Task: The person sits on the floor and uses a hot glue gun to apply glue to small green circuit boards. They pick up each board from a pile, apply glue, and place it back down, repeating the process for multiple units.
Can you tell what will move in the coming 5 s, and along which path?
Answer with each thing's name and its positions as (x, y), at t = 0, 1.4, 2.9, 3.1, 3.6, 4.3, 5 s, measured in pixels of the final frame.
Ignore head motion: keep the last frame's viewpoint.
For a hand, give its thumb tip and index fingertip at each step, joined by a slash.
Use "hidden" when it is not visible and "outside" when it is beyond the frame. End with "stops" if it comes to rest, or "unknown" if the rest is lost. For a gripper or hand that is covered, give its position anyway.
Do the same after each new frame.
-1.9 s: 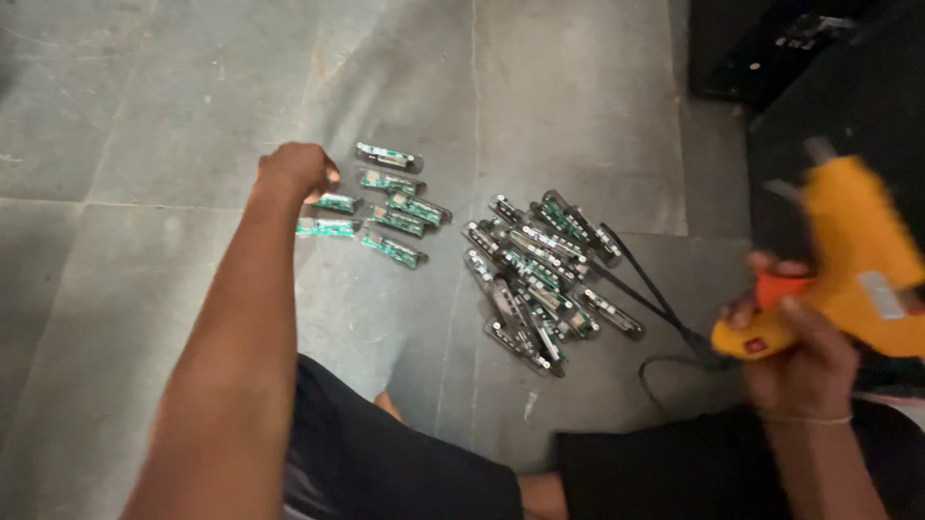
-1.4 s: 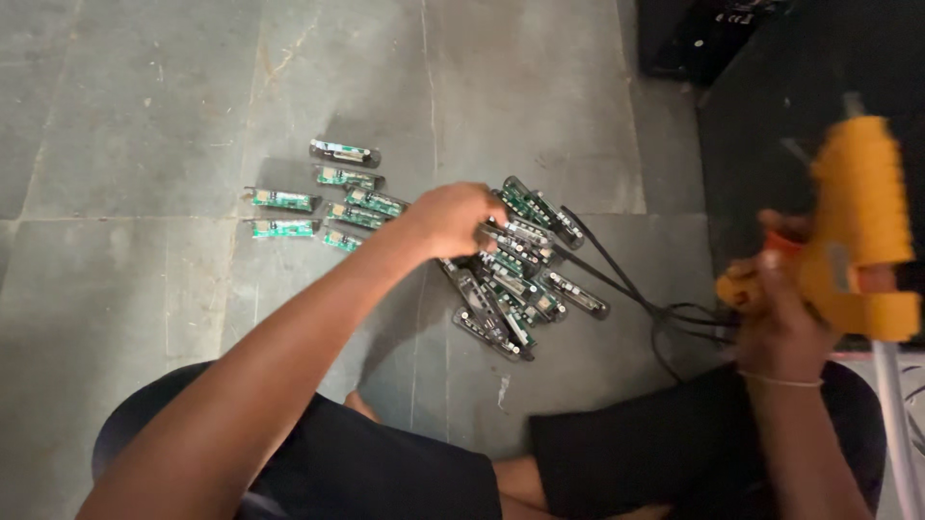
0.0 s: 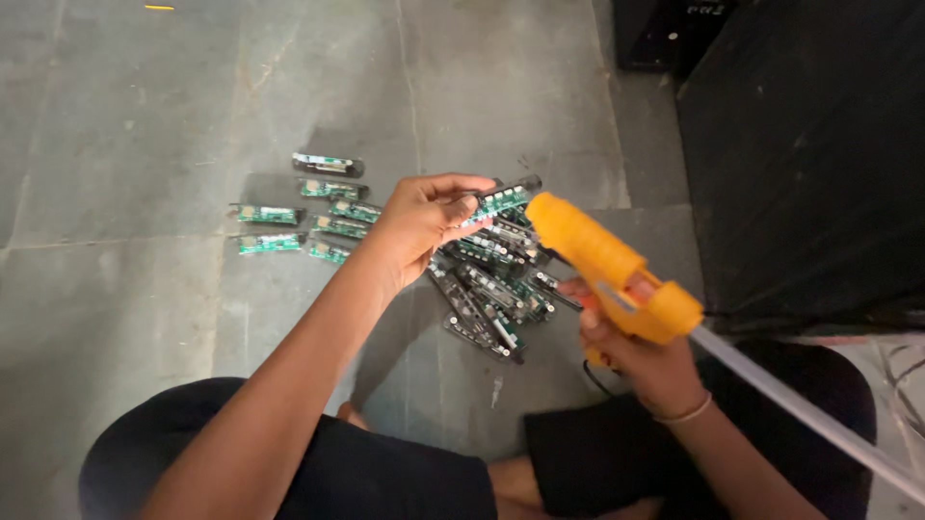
green circuit board in dark casing: (496, 202) (519, 201) stops
left hand: (476, 203)/(490, 184) (510, 211)/(515, 189) stops
right hand: (583, 314)/(588, 279) (569, 323)/(579, 308) (573, 322)/(587, 313) stops

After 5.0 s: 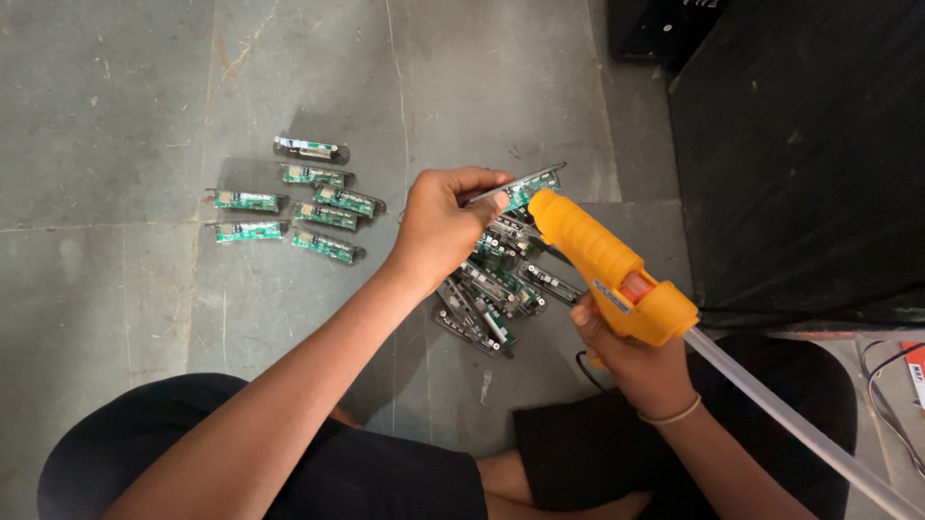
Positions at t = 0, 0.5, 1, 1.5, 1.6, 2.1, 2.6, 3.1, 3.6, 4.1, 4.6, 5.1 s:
yellow hot glue gun: (613, 270) (619, 266) (615, 270) (616, 270) (616, 269) (615, 269) (627, 263) stops

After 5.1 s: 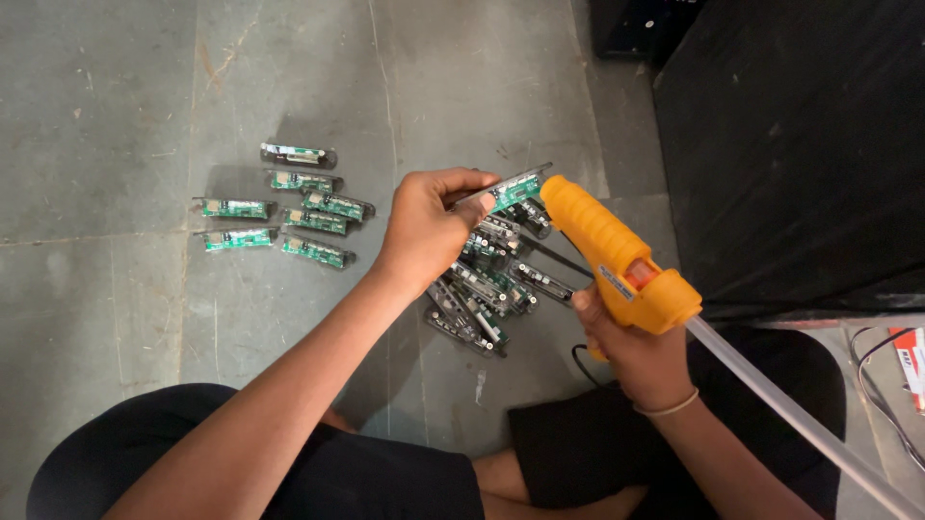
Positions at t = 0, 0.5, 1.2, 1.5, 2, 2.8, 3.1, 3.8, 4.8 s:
yellow hot glue gun: (619, 259) (598, 272) (631, 253) (659, 242) (644, 251) stops
green circuit board in dark casing: (507, 189) (508, 190) (506, 188) (494, 170) (494, 176) (498, 185) (499, 183) (495, 175) (494, 177)
left hand: (491, 198)/(500, 185) (492, 200)/(500, 185) (489, 192)/(499, 180) (467, 174)/(479, 165) (470, 180)/(483, 168) (476, 187)/(490, 173) (474, 187)/(488, 173) (470, 179)/(485, 165) (469, 180)/(484, 165)
right hand: (577, 301)/(591, 298) (560, 318)/(574, 317) (590, 296)/(594, 278) (626, 284)/(617, 245) (613, 293)/(606, 269) (611, 289)/(603, 273) (611, 289)/(606, 286) stops

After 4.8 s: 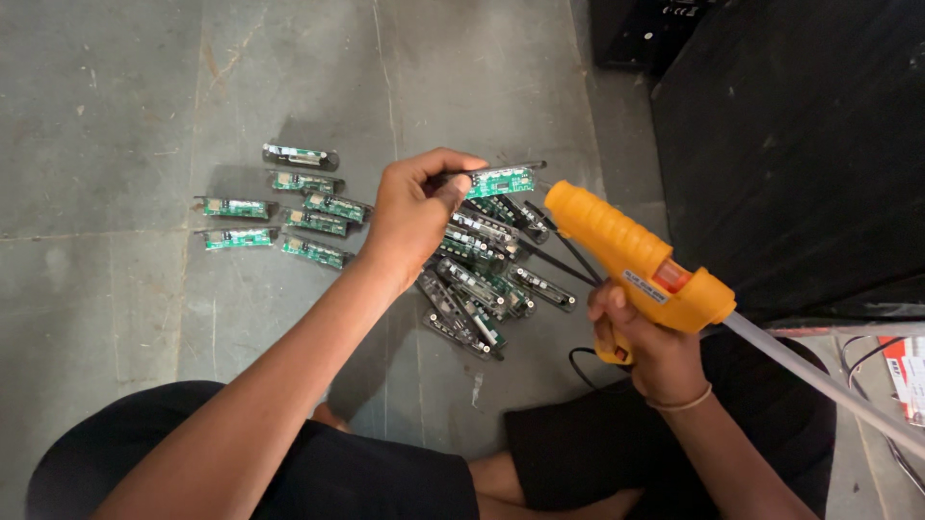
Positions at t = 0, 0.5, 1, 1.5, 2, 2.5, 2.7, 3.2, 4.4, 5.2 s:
yellow hot glue gun: (637, 260) (635, 263) (640, 262) (642, 261) (641, 263) (642, 263) (640, 263) (617, 275) stops
green circuit board in dark casing: (496, 181) (495, 177) (501, 181) (502, 181) (500, 178) (477, 169) (477, 154) (466, 138) (475, 149) (475, 147)
left hand: (471, 183)/(487, 169) (467, 179)/(482, 171) (474, 185)/(487, 177) (473, 184)/(488, 177) (472, 183)/(486, 175) (451, 179)/(467, 171) (455, 171)/(474, 153) (481, 176)/(477, 147) (492, 180)/(489, 161) (492, 183)/(489, 161)
right hand: (610, 293)/(605, 295) (607, 295)/(601, 296) (608, 293)/(604, 296) (607, 295)/(605, 303) (604, 296)/(603, 302) (608, 300)/(601, 262) (607, 299)/(598, 264) (585, 313)/(567, 296) (580, 318)/(589, 320) (584, 319)/(595, 327)

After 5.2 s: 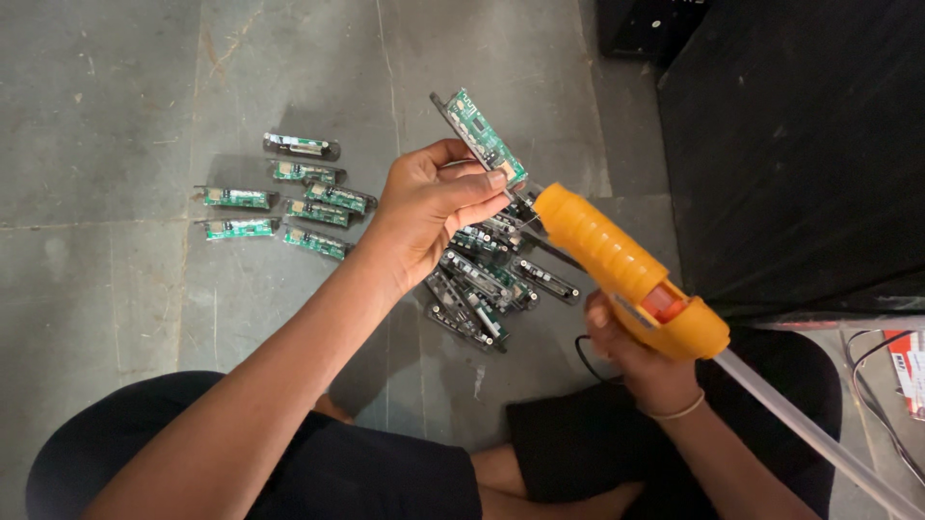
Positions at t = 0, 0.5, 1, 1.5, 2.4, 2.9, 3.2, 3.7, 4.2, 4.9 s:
yellow hot glue gun: (629, 274) (619, 276) (632, 273) (635, 270) (641, 269) (637, 272) (625, 275) (689, 248) (693, 240) (808, 221)
green circuit board in dark casing: (480, 139) (478, 140) (481, 139) (477, 140) (478, 141) (478, 141) (475, 138) (354, 187) (222, 295) (244, 280)
left hand: (498, 175)/(494, 153) (497, 178)/(495, 151) (500, 181)/(498, 153) (496, 183)/(500, 152) (499, 185)/(502, 151) (499, 185)/(499, 151) (499, 182)/(498, 151) (334, 186)/(354, 173) (218, 272)/(248, 260) (241, 242)/(254, 233)
right hand: (590, 315)/(601, 323) (586, 318)/(594, 319) (596, 308)/(590, 299) (603, 308)/(593, 307) (605, 310)/(602, 312) (604, 310)/(599, 313) (594, 314)/(590, 309) (659, 272)/(643, 250) (663, 264)/(669, 225) (757, 246)/(753, 225)

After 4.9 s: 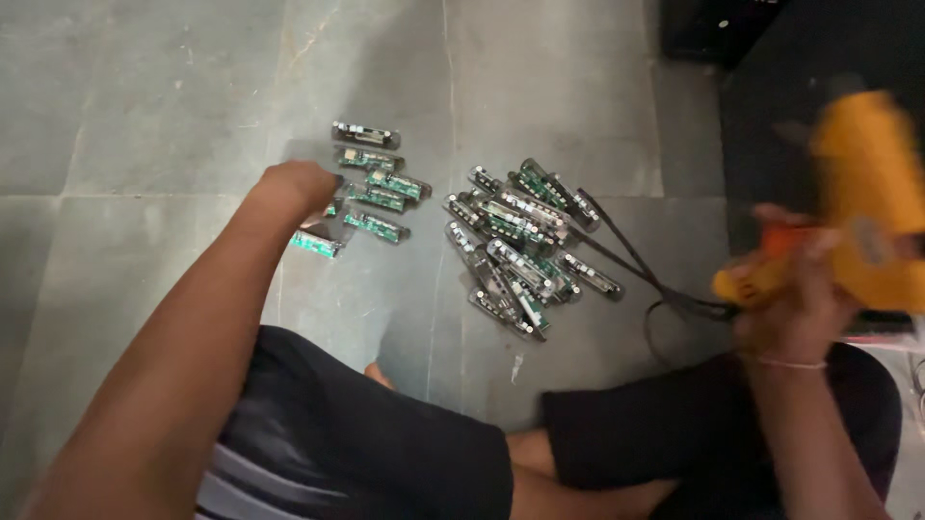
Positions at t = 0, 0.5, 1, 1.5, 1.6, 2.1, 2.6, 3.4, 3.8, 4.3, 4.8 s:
yellow hot glue gun: (867, 209) (663, 237) (679, 224) (699, 215) (697, 218) (705, 217) (706, 217) (725, 214) (733, 216) (726, 201) (725, 205)
green circuit board in dark casing: (497, 287) (497, 287) (497, 284) (517, 197) (522, 204) (527, 200) (525, 190) (556, 178) (657, 230) (667, 219) (651, 213)
left hand: (303, 215)/(314, 208) (480, 255)/(497, 233) (497, 254)/(480, 253) (532, 165)/(544, 155) (543, 161)/(556, 161) (526, 177)/(543, 183) (520, 173)/(544, 176) (536, 180)/(589, 175) (635, 240)/(674, 223) (648, 246)/(659, 202) (637, 235)/(649, 198)
right hand: (809, 233)/(806, 214) (635, 265)/(640, 245) (649, 250)/(651, 227) (671, 242)/(669, 214) (672, 242)/(666, 213) (674, 245)/(669, 217) (678, 243)/(667, 218) (695, 238)/(678, 219) (691, 251)/(685, 214) (707, 249)/(702, 215) (709, 240)/(697, 216)

